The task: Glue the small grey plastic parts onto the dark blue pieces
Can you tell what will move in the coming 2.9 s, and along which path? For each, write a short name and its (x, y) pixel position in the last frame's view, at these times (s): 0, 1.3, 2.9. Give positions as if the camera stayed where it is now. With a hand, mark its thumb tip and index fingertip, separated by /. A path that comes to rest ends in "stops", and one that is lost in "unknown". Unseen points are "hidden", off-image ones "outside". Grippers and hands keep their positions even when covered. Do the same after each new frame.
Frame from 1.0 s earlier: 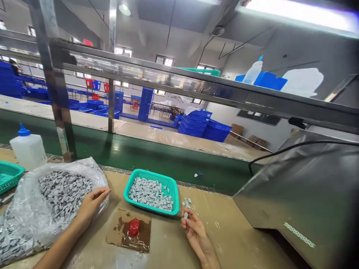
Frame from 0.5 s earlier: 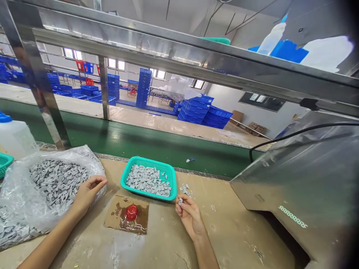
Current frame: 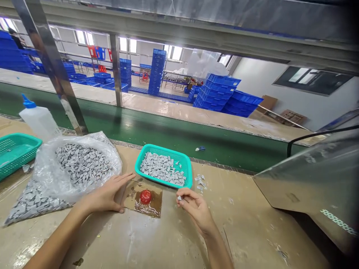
small grey plastic part: (179, 198) (161, 200) (183, 187)
left hand: (123, 208)/(135, 174) (125, 204)/(136, 181) (157, 153)/(159, 135)
right hand: (180, 199)/(179, 195) (165, 201)/(159, 203) (187, 187)/(186, 185)

